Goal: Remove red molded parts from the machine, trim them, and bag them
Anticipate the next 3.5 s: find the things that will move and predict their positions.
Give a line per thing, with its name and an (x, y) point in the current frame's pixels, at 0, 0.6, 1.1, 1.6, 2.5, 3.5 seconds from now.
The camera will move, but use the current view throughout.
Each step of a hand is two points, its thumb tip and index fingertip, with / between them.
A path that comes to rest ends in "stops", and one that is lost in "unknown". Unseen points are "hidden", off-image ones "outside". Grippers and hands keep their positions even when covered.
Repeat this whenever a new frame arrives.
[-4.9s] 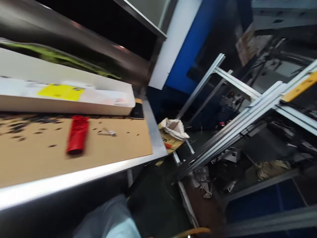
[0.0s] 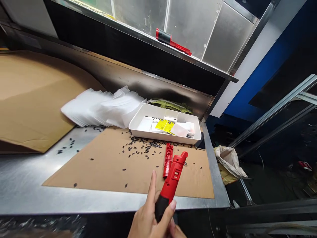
red molded part with black grip: (170, 185) hidden hidden (197, 170) (223, 185) (227, 193)
white foam sleeve bag: hidden hidden (119, 99) (155, 114) (205, 155) (208, 166)
left hand: (170, 196)/(153, 171) (160, 160)/(162, 151) (134, 110)/(131, 109) (152, 116)/(152, 116) (201, 154)/(203, 154) (219, 190)/(217, 184)

